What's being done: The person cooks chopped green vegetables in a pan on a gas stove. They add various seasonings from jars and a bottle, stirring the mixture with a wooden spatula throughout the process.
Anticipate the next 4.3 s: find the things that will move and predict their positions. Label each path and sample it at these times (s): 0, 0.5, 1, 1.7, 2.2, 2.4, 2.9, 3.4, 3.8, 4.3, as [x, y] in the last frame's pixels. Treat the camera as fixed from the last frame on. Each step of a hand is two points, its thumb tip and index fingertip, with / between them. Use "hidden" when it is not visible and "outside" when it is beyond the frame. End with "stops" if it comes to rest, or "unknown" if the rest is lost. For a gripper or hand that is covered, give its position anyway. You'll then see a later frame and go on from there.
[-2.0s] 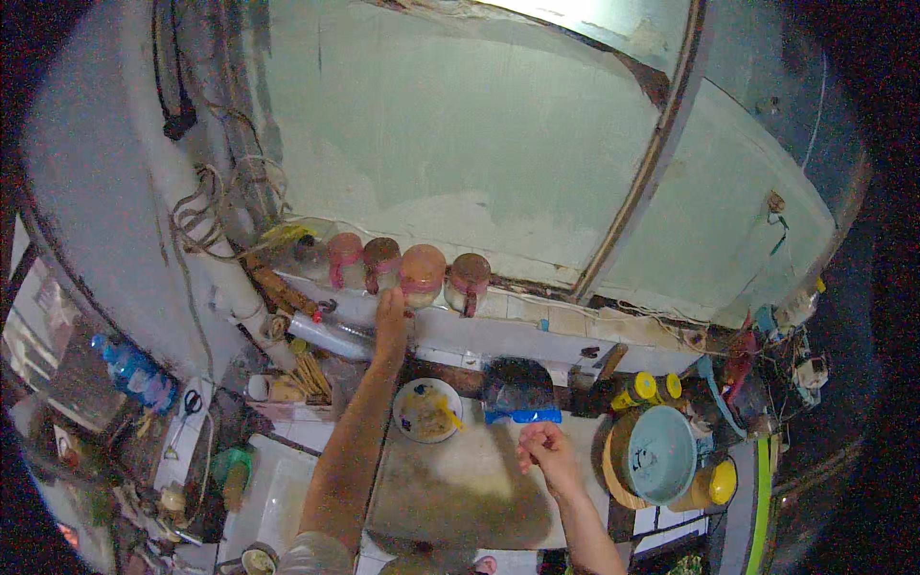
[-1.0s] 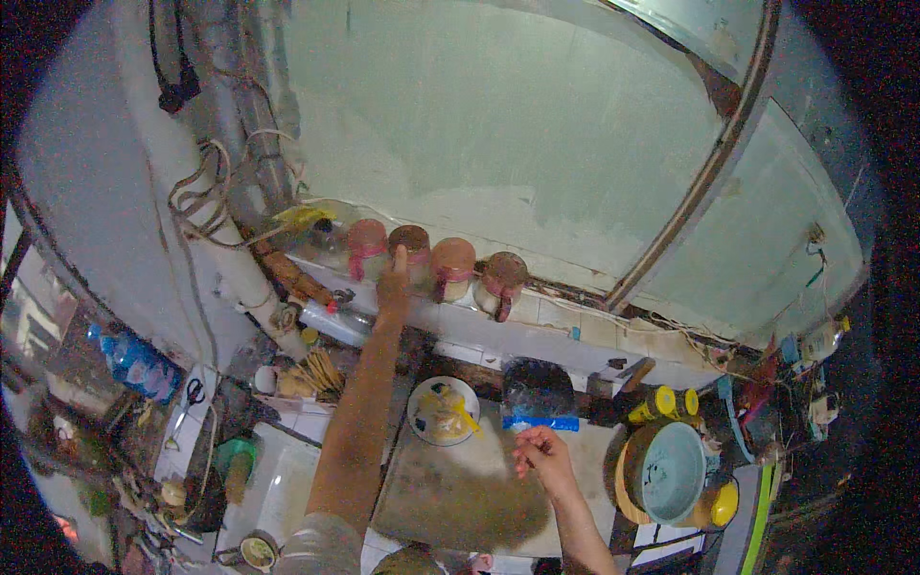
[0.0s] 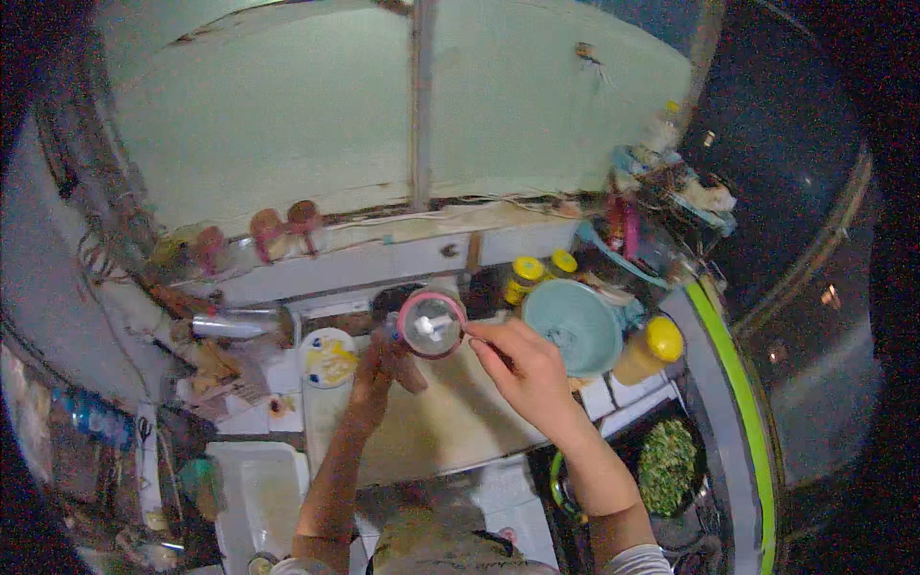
pink seasoning jar with brown lid: [430, 325] [613, 420] [574, 414] [222, 261] [244, 244] [239, 239] [239, 239] [239, 239] [239, 239] hidden
small seasoning spoon: [444, 323] [635, 425] [577, 406] hidden hidden hidden hidden hidden hidden hidden
metal spatula with dark handle: hidden hidden hidden hidden hidden hidden [699, 489] [679, 497] [707, 494] [674, 502]
black pan with wooden handle: [666, 467] [666, 467] [666, 467] [666, 467] [666, 467] [666, 467] [666, 467] [663, 465] [672, 465] [651, 453]
left hand: [390, 356]/[401, 352] [563, 447]/[564, 436] [532, 442]/[534, 429] [210, 275]/[223, 286] [231, 253]/[240, 254] [235, 244]/[229, 242] [542, 436]/[537, 416] [574, 514]/[569, 496] [583, 504]/[585, 487] [560, 456]/[573, 436]
right hand: [480, 348]/[474, 325] [650, 451]/[647, 428] [599, 428]/[597, 414] [409, 374]/[403, 361] [435, 379]/[430, 370] [445, 393]/[444, 383] [690, 521]/[719, 502] [683, 530]/[695, 525] [709, 526]/[719, 520] [670, 524]/[683, 513]

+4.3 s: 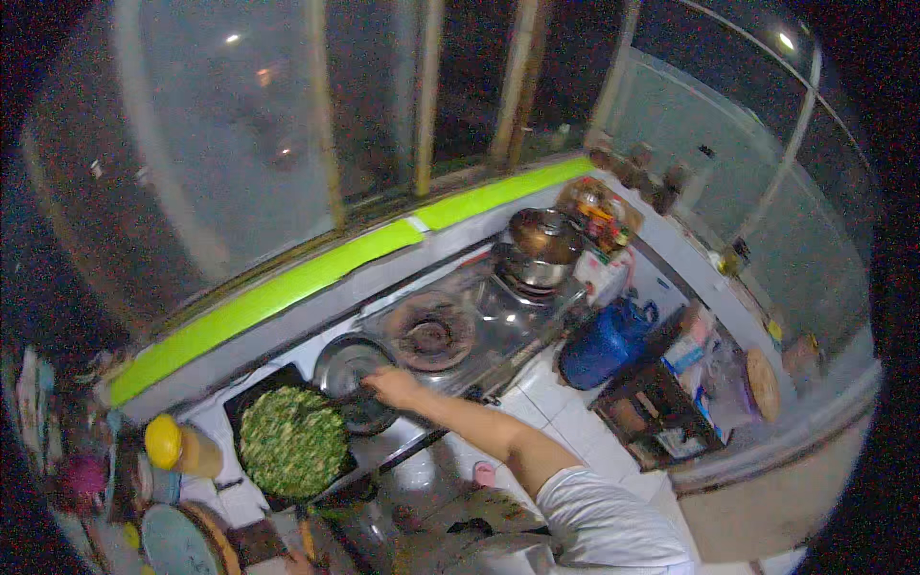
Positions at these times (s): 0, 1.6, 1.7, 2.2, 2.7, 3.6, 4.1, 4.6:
red and yellow oyster sauce bottle: [598, 217] [598, 217] [598, 217] [598, 217] [598, 217] [597, 221] [592, 224] [613, 198]
left hand: [319, 549]/[293, 540] [588, 296]/[584, 289] [589, 294]/[585, 288] [603, 296]/[599, 292] stops
right hand: [378, 396]/[364, 380] [629, 264]/[629, 256] [630, 249]/[630, 242] [621, 212]/[622, 203] [594, 216]/[594, 206] [595, 221]/[593, 210] [590, 233]/[590, 214] [606, 202]/[607, 185]

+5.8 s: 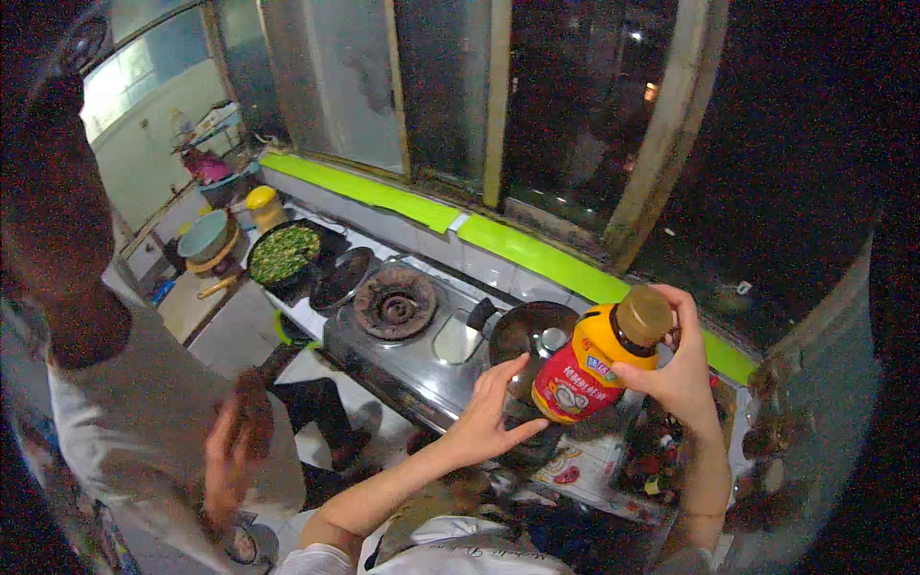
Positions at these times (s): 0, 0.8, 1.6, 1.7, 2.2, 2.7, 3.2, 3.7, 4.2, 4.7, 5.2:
red and yellow oyster sauce bottle: [594, 362] [515, 339] [401, 295] [412, 299] [453, 327] [395, 330] [302, 319] [268, 301] [302, 266] [292, 226] [298, 211]
left hand: [539, 426]/[524, 358] [542, 373]/[496, 313] [444, 340]/[386, 281] [451, 344]/[396, 286] [480, 361]/[423, 307] [448, 353]/[378, 318] [370, 356]/[303, 308] [320, 338]/[277, 296] [320, 255]/[287, 259] [293, 226]/[293, 222] [303, 218]/[311, 213]
right hand: [613, 367]/[652, 288] [513, 361]/[544, 287] [392, 274]/[425, 245] [400, 273]/[432, 248] [438, 271]/[460, 260] [462, 275]/[456, 254] [356, 321]/[361, 281] [314, 298]/[330, 271] [336, 335]/[360, 310] [321, 255]/[333, 252] [327, 213]/[343, 206]

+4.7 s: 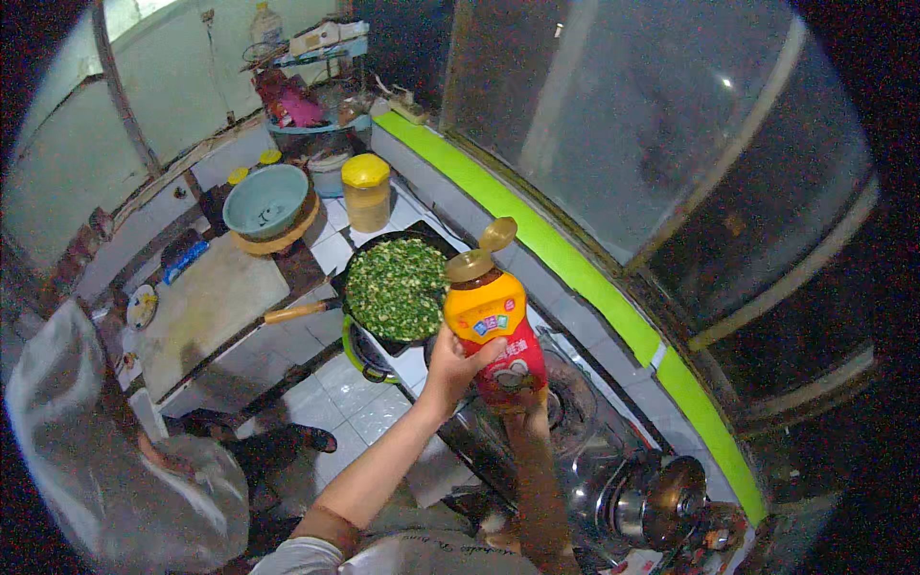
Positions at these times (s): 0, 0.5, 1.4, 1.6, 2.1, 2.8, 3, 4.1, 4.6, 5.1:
red and yellow oyster sauce bottle: [493, 331] [491, 282] [472, 252] [471, 250] [467, 247] [473, 232] [468, 230] [457, 257] [487, 275] [482, 272]
left hand: [503, 340]/[483, 309] [474, 278]/[481, 266] [457, 254]/[472, 243] [457, 254]/[474, 243] [451, 252]/[470, 240] [456, 231]/[473, 224] [449, 231]/[469, 222] [437, 260]/[460, 247] [466, 279]/[489, 269] unknown
right hand: [525, 384]/[518, 357] [528, 299]/[540, 284] [501, 243]/[517, 224] [495, 241]/[509, 220] [489, 240]/[503, 219] [491, 228]/[511, 212] [487, 226]/[507, 210] [482, 256]/[498, 232] [514, 280]/[529, 253] [516, 275]/[531, 250]

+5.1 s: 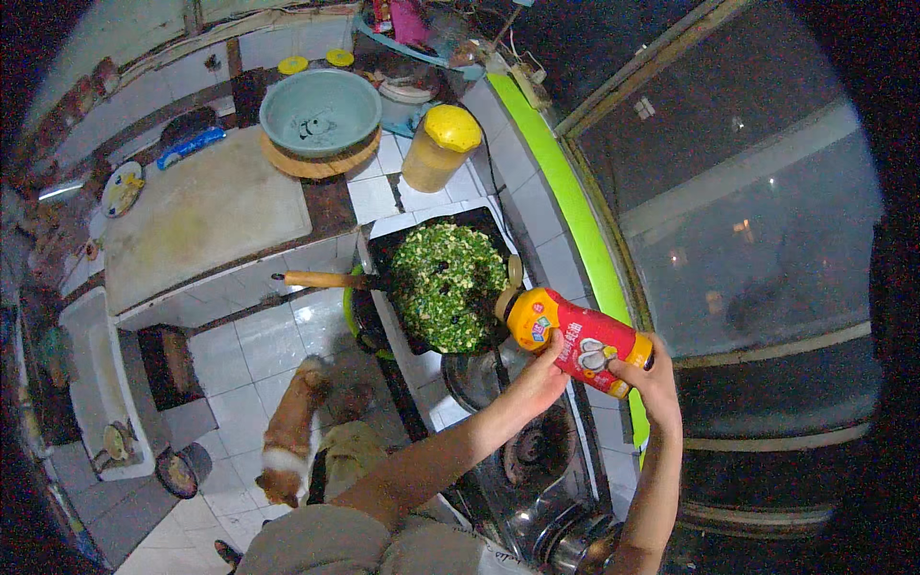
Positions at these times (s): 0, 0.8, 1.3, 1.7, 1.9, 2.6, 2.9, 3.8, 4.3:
red and yellow oyster sauce bottle: [576, 338] [593, 292] [595, 295] [585, 313] [565, 315] [568, 321] [565, 325] [580, 306] [557, 295]
right hand: [615, 365]/[630, 338] [623, 318]/[642, 303] [621, 333]/[643, 317] [590, 371]/[625, 356] [557, 378]/[599, 363] [556, 385]/[595, 355] [543, 378]/[587, 342] [587, 314]/[602, 290] [558, 295]/[576, 272]

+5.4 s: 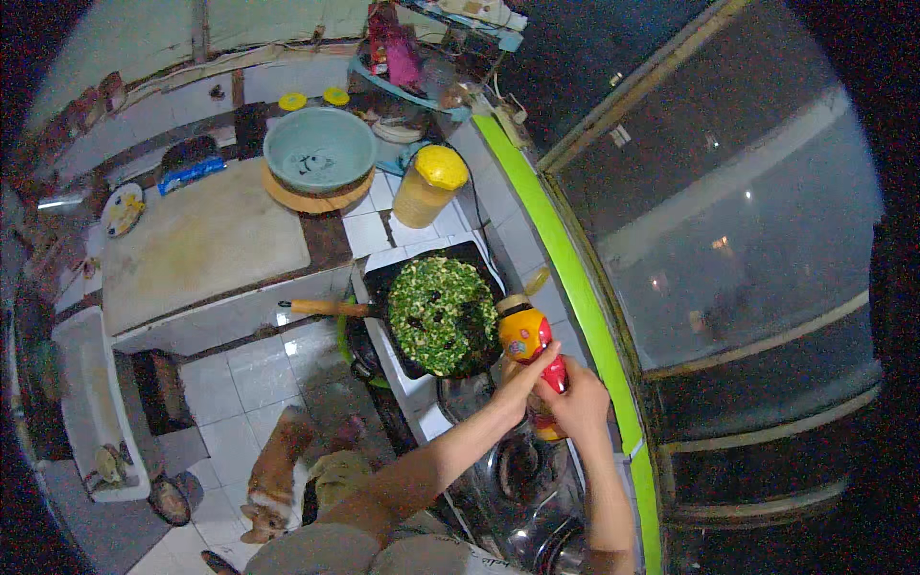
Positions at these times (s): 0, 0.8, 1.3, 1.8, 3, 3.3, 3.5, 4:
red and yellow oyster sauce bottle: [533, 358] [427, 313] [422, 290] [420, 285] [413, 292] [412, 290] stops
metal spatula with dark handle: hidden [490, 373] [513, 378] [521, 372] [512, 379] [516, 378] stops
left hand: [551, 347]/[545, 345] [446, 340]/[448, 283] [417, 322]/[447, 273] [410, 311]/[451, 275] [404, 321]/[444, 283] [402, 323]/[442, 282] [401, 319]/[442, 280] [397, 315]/[440, 275]
right hand: [539, 382]/[561, 360] [504, 401]/[521, 392] [532, 430]/[534, 427] [551, 435]/[543, 442] [552, 438]/[547, 440] stops

